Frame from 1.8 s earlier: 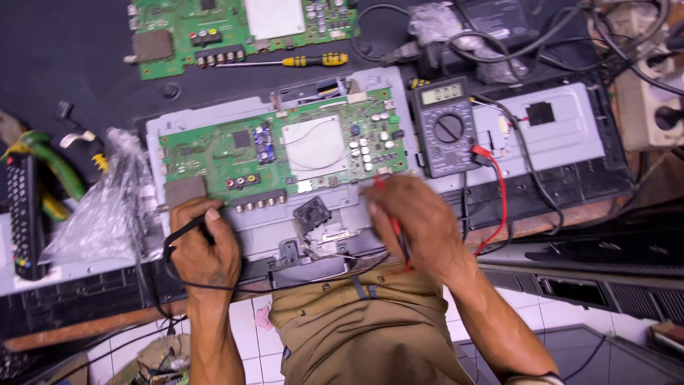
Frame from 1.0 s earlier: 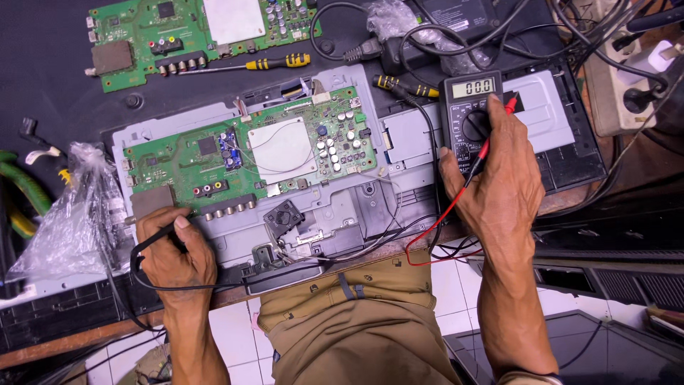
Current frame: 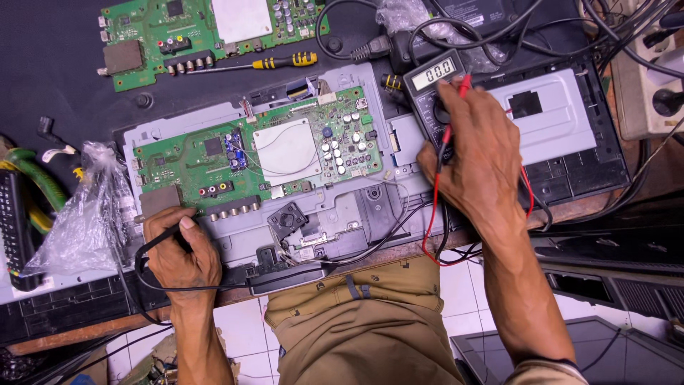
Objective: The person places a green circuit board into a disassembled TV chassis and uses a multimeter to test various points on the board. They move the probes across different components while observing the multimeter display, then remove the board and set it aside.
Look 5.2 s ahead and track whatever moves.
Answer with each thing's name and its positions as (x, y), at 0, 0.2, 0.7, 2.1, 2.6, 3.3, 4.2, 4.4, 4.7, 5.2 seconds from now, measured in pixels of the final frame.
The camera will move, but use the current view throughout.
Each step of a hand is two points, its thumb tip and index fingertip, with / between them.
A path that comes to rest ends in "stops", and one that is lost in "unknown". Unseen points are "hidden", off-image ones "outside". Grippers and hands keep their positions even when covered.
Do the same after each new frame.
black digital multimeter: (445, 101) (444, 127) (444, 127) (444, 127) (444, 127) (444, 127) (444, 127) (444, 127) (444, 127) (456, 138)
red test probe: (452, 121) (419, 103) (406, 108) (405, 141) (406, 138) (396, 141) (397, 139) (399, 136) (397, 140) (473, 159)
black power cable with barrel plug: (398, 98) (394, 100) (386, 102) (381, 131) (382, 131) (375, 133) (375, 130) (375, 131) (375, 131) (380, 127)
right hand: (429, 150)/(444, 84) (430, 139)/(404, 80) (387, 106)/(392, 89) (419, 143)/(396, 126) (418, 143)/(397, 126) (409, 141)/(387, 119) (414, 136)/(380, 125) (409, 134)/(377, 122) (409, 140)/(378, 124) (432, 170)/(485, 119)

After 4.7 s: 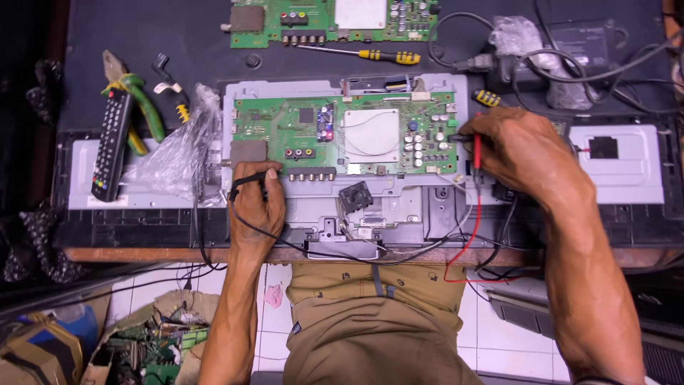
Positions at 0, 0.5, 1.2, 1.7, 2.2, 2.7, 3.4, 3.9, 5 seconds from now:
black digital multimeter: (526, 166) (540, 161) (524, 149) stops
red test probe: (477, 152) (556, 183) (502, 177) (471, 142) (447, 158) (460, 149) (455, 146) (456, 147) (360, 157)
right hand: (489, 153)/(462, 132) (511, 184)/(576, 149) (495, 162)/(491, 131) (444, 133)/(442, 124) (433, 143)/(430, 132) (440, 135)/(439, 133) (437, 133)/(434, 130) (438, 134)/(436, 128) (337, 152)/(333, 145)

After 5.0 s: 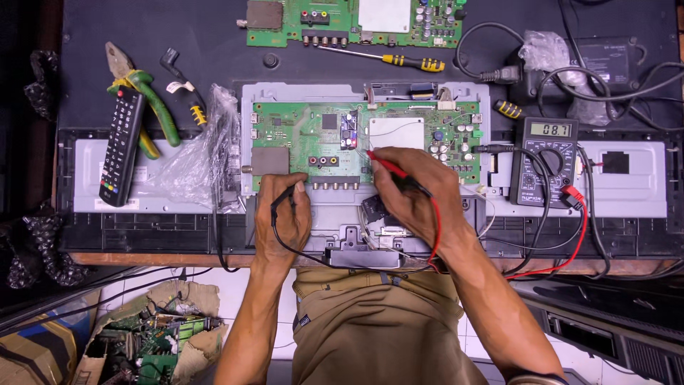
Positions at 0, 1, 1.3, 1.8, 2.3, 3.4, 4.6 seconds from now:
red test probe: (398, 172) (385, 161) (384, 161) (386, 162) (386, 162) (474, 159) (445, 219)
right hand: (373, 166)/(370, 159) (365, 154)/(363, 150) (367, 156)/(363, 151) (370, 156)/(364, 150) (370, 156)/(365, 151) (445, 148)/(442, 141) (426, 212)/(422, 202)

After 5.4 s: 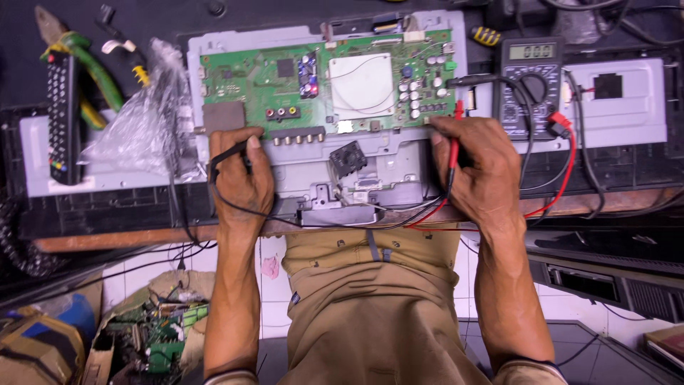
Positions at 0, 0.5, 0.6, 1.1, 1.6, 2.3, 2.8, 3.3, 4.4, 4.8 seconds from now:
black digital multimeter: (531, 89) (531, 89) (531, 89) (584, 83) (581, 86) (522, 81) (530, 75) stops
red test probe: (454, 145) (485, 83) (482, 84) (485, 85) (582, 101) (512, 86) (436, 24) (412, 14) stops
black test probe: (232, 151) (232, 151) (232, 152) (230, 159) (237, 165) (335, 177) (349, 189) stops
black power cable with barrel plug: (470, 80) (461, 83) (459, 83) (472, 81) (457, 96) stops
left hand: (249, 140)/(259, 134) (251, 142)/(256, 134) (250, 142)/(256, 133) (250, 145)/(257, 138) (258, 143)/(260, 129) (337, 155)/(360, 134) (344, 83)/(368, 56) (376, 21)/(377, 12) (380, 32)/(375, 24) (375, 31)/(377, 25)
right hand: (437, 134)/(428, 122) (464, 90)/(465, 70) (462, 87)/(465, 68) (484, 98)/(467, 83) (518, 114)/(592, 65) (468, 122)/(504, 57) (421, 24)/(415, 13) (395, 21)/(390, 18) stops

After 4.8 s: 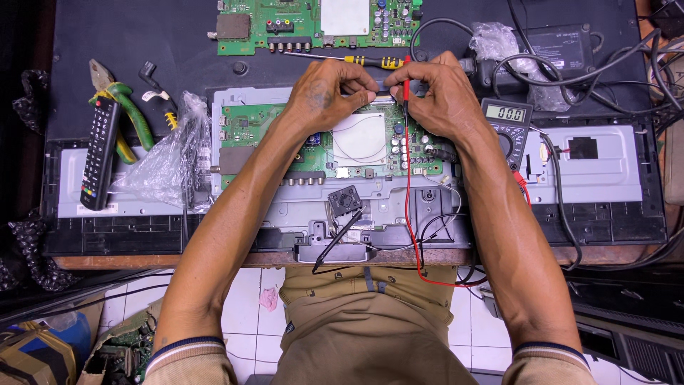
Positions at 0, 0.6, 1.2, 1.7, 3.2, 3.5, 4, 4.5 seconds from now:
left hand: (374, 94)/(376, 90) (372, 95)/(376, 90) (377, 90)/(377, 77) (377, 90)/(377, 78) (377, 86)/(376, 85) (372, 99)/(378, 92) (376, 106)/(378, 91) (372, 107)/(377, 69)
right hand: (391, 91)/(385, 83) (392, 95)/(386, 86) (392, 95)/(386, 86) (397, 101)/(386, 86) (403, 102)/(392, 90) (396, 102)/(393, 89) stops

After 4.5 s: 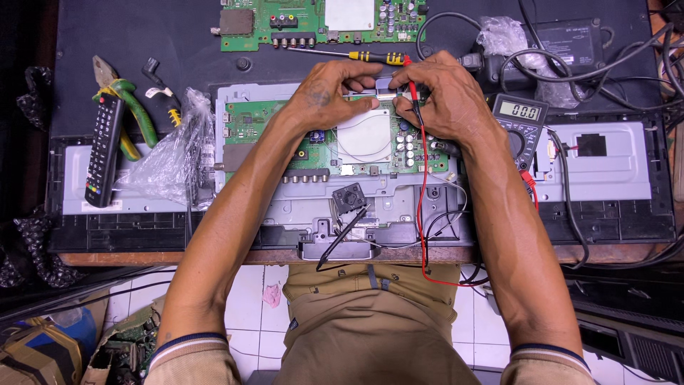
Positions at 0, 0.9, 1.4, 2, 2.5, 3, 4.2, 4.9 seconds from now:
left hand: (377, 104)/(382, 66) (378, 104)/(391, 78) (378, 103)/(390, 78) (379, 103)/(388, 79) (380, 103)/(389, 79) (380, 103)/(390, 80) (379, 102)/(390, 78) (382, 85)/(385, 80)
right hand: (400, 103)/(393, 87) (398, 102)/(390, 89) (405, 99)/(393, 87) (405, 94)/(398, 90) (403, 101)/(398, 89) (395, 103)/(394, 89) (394, 103)/(390, 79) (394, 86)/(392, 83)

